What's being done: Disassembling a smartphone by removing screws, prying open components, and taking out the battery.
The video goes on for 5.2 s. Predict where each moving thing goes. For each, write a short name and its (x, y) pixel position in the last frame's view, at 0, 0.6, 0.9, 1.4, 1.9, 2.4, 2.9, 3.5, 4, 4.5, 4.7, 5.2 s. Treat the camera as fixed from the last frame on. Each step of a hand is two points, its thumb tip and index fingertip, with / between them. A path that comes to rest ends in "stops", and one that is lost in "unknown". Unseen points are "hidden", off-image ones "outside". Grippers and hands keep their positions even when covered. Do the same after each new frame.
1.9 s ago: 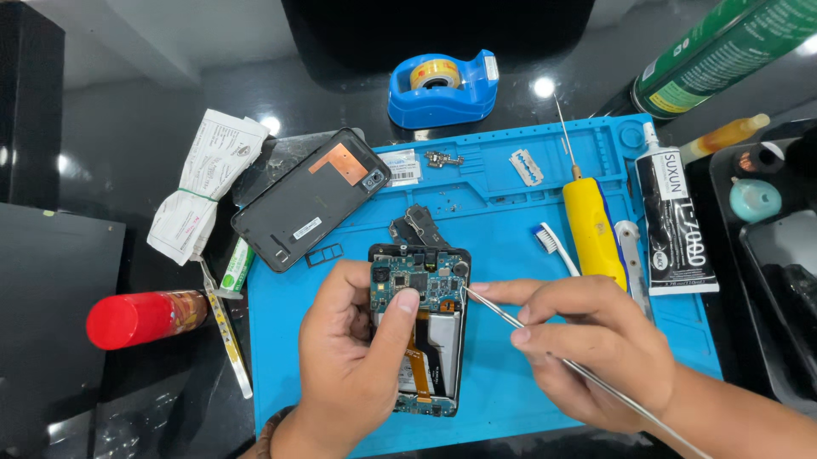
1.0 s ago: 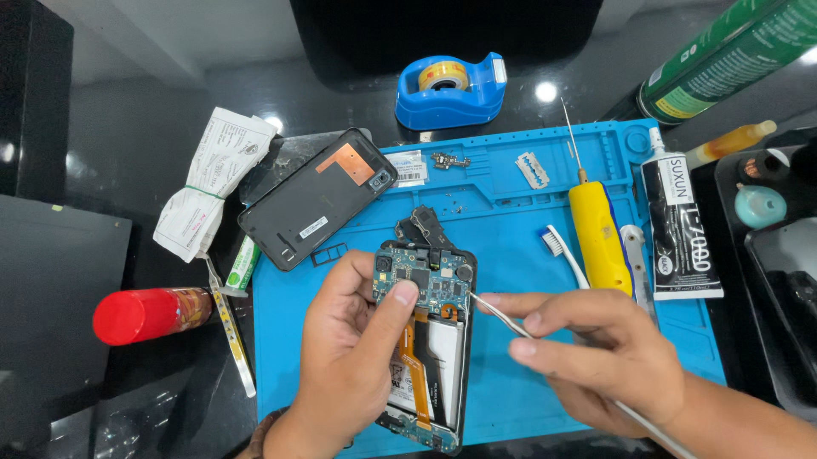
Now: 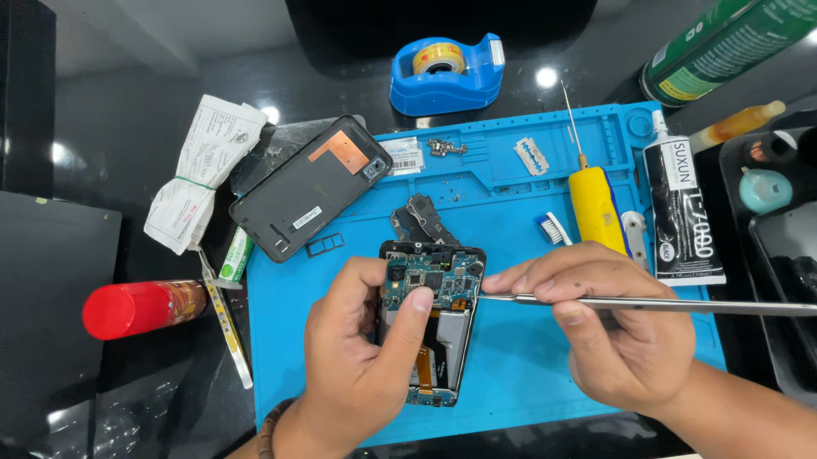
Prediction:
opened smartphone chassis: (426, 328) (432, 325) (434, 326) (434, 325) (452, 340) (453, 341) (455, 344) (447, 337) (447, 334) (445, 335) (446, 335) (444, 328)
metal tweezers: (651, 303) (621, 250) (608, 241) (622, 243) (559, 285) (573, 257) (561, 246) (537, 265) (534, 266) (533, 265) (533, 263) (544, 252)
blue-green phone motherboard: (433, 280) (438, 286) (440, 287) (439, 280) (461, 295) (466, 299) (463, 298) (452, 294) (450, 295) (448, 291) (445, 291) (405, 266)
orange flex cable: (423, 361) (424, 360) (425, 360) (426, 359) (430, 366) (435, 373) (440, 380) (436, 369) (435, 364) (432, 361) (434, 358) (437, 344)
silver phone battery: (434, 351) (441, 346) (442, 348) (440, 348) (459, 362) (458, 367) (455, 371) (453, 362) (452, 358) (447, 359) (446, 360) (438, 346)
left hand: (423, 301)/(402, 300) (431, 308)/(416, 308) (433, 314)/(418, 304) (427, 302)/(419, 299) (452, 324)/(455, 302) (468, 327)/(471, 305) (461, 316)/(458, 322) (447, 302)/(459, 293) (443, 301)/(440, 240) (435, 301)/(424, 239) (430, 296)/(441, 242) (388, 269)/(410, 233)
right hand: (569, 306)/(542, 295) (557, 270)/(535, 269) (553, 262)/(534, 264) (578, 262)/(544, 260) (521, 293)/(508, 268) (514, 292)/(510, 276) (517, 290)/(504, 279) (510, 288)/(491, 275) (507, 288)/(489, 275) (508, 288)/(491, 274) (508, 284)/(488, 275) (509, 275)/(496, 264)

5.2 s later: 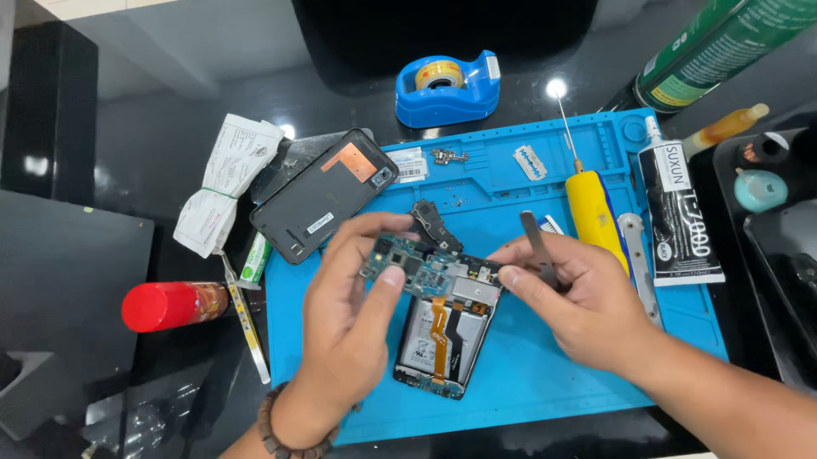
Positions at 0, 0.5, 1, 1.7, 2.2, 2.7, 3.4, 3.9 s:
opened smartphone chassis: (447, 325) (457, 320) (454, 324) (452, 323) (455, 323) (414, 280) (375, 254) (381, 247)
metal tweezers: (540, 252) (551, 239) (548, 241) (544, 239) (550, 233) (559, 231) (500, 259) (501, 248)
blue-green phone motherboard: (410, 266) (322, 207) (315, 199) stops
orange flex cable: (440, 340) (448, 336) (445, 337) (445, 337) (449, 340) (417, 300) (381, 271) (389, 264)
silver phone battery: (442, 342) (451, 338) (448, 340) (448, 340) (450, 343) (420, 298) (384, 270) (392, 263)
left hand: (391, 265)/(412, 233) (311, 218)/(292, 201) (310, 209)/(289, 181) (313, 205)/(291, 181) (449, 293)/(444, 242) (401, 258)/(409, 221) (361, 245)/(351, 195) (380, 256)/(354, 195)
right hand: (507, 274)/(496, 265) (514, 266)/(500, 260) (511, 268)/(496, 265) (508, 267)/(495, 262) (511, 260)/(495, 256) (553, 237)/(524, 224) (505, 271)/(491, 239) (508, 260)/(495, 237)

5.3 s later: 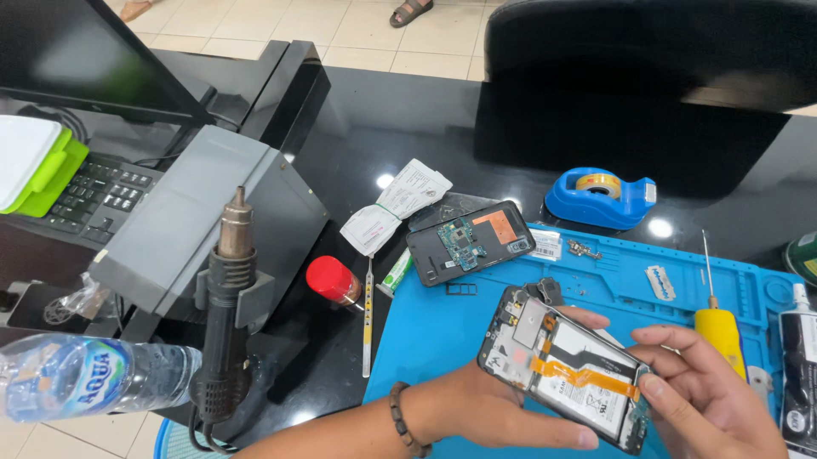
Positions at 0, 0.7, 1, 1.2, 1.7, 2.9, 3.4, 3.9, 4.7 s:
opened smartphone chassis: (567, 367) (539, 355) (555, 363) (556, 365) (558, 373) (560, 360) stops
orange flex cable: (585, 376) (564, 358) (579, 370) (568, 373) (569, 380) (574, 384) (573, 384) (576, 390) (582, 389)
silver phone battery: (585, 379) (573, 356) (588, 367) (589, 369) (590, 373) (582, 364) (578, 368) (577, 374) (572, 369)
left hand: (584, 433)/(606, 368) (590, 398)/(576, 309) (605, 405)/(593, 322) (606, 408)/(595, 322) (604, 413)/(606, 334) (594, 407)/(598, 330) (588, 417)/(593, 328) (587, 425)/(591, 332) (583, 425)/(584, 326)
right hand: (653, 378)/(634, 335) (638, 367)/(637, 362) (649, 375)/(647, 367) (643, 372)/(642, 367) (632, 376)/(636, 376) (631, 376)/(641, 375) (631, 381)/(650, 395) (624, 393)/(621, 370) (643, 410)/(626, 389)

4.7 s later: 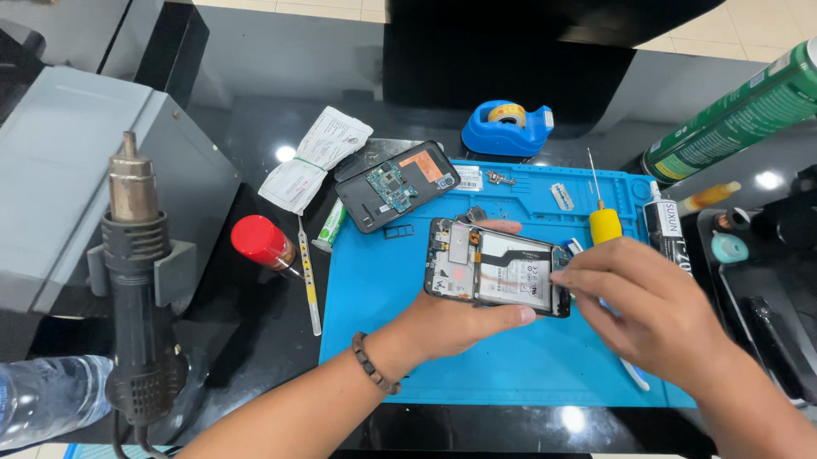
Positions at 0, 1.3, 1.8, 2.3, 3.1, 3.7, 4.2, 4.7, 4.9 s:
opened smartphone chassis: (498, 268) (461, 242) (474, 256) (465, 253) (460, 258) (445, 251) (444, 251) (445, 254) (449, 259)
metal tweezers: hidden (544, 254) (562, 233) (593, 265) (593, 310) (556, 356) (556, 363) (554, 359) (533, 365)
orange flex cable: (523, 287) (429, 185) stops
silver phone battery: (514, 270) (473, 254) (479, 270) (473, 264) (467, 270) (453, 262) stops
left hand: (530, 314)/(518, 232) (454, 228)/(490, 206) (425, 204)/(493, 213) (419, 198)/(493, 224) (431, 212)/(485, 220) (396, 196)/(465, 213) stops
right hand: (573, 289)/(558, 276) (557, 262)/(553, 249) (567, 252)/(566, 214) (592, 272)/(581, 242) (545, 317)/(525, 304) (515, 353)/(502, 330) (513, 357)/(499, 332) (511, 352)/(493, 327) (491, 357)/(484, 327)

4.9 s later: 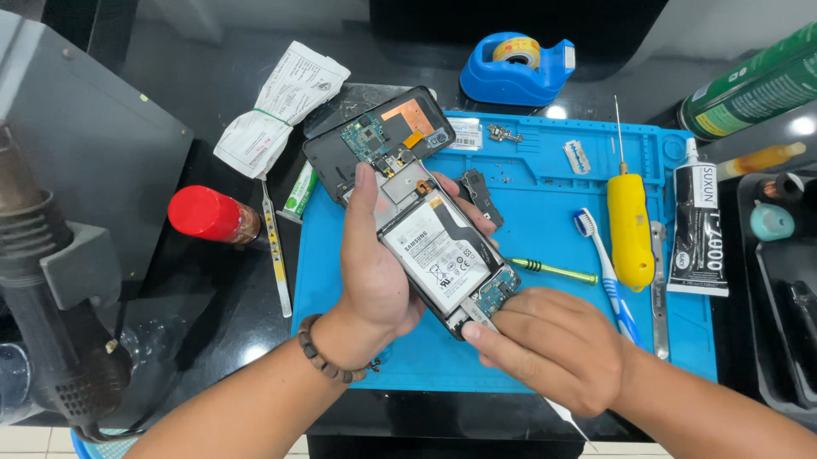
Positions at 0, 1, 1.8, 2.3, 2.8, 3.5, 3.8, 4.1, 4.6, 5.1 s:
opened smartphone chassis: (431, 245) (442, 253) (457, 257) (468, 257) (471, 251) (423, 225) (451, 243) (450, 248) (453, 249) (449, 241)
metal tweezers: (529, 372) (577, 383) (585, 397) (774, 314) (686, 186) (690, 175) (651, 161) (641, 152) (637, 146) (565, 198)
silver phone battery: (439, 254) (491, 254) (503, 272) (617, 224) (584, 175) (575, 178) (567, 170) stops
left hand: (362, 167)/(452, 193) (439, 207)/(487, 195) (462, 216)/(503, 214) (448, 203)/(509, 212) (430, 187)/(508, 203) (355, 155)/(460, 159) (397, 178)/(486, 187) (400, 183)/(491, 192) (403, 183)/(490, 194) (387, 177)/(487, 178)
right hand: (480, 358)/(473, 327) (523, 354)/(514, 314) (532, 326)/(531, 298) (717, 266)/(713, 240) (636, 165)/(620, 188) (625, 164)/(612, 182) (612, 155)/(600, 200) (609, 150)/(610, 175) (611, 149)/(631, 186) (544, 220)/(588, 227)

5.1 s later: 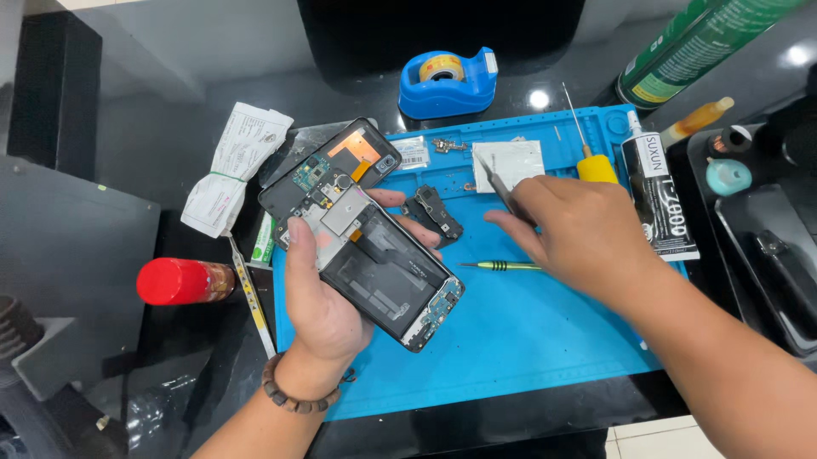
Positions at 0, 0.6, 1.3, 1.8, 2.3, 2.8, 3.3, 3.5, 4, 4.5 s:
opened smartphone chassis: (374, 265) (367, 258) (395, 237) (396, 235) (396, 238) (395, 238) (466, 235) (479, 272) (465, 300) (467, 301)
metal tweezers: (506, 195) (493, 212) (490, 200) stops
left hand: (296, 220)/(404, 198) (287, 217)/(396, 197) (379, 235)/(396, 190) (426, 252)/(407, 187) (424, 247)/(411, 189) (416, 245)/(393, 184) (354, 263)/(456, 189) (348, 224)/(469, 235) (403, 252)/(477, 235) (434, 260)/(488, 239)
right hand: (493, 220)/(535, 217) (495, 232)/(524, 224) (491, 260)/(469, 235) (492, 253)/(471, 230) (491, 253)/(469, 233) (493, 258)/(469, 218) (543, 191)/(530, 148) (530, 208)/(527, 174) (498, 247)/(514, 233) (500, 256)/(505, 241)

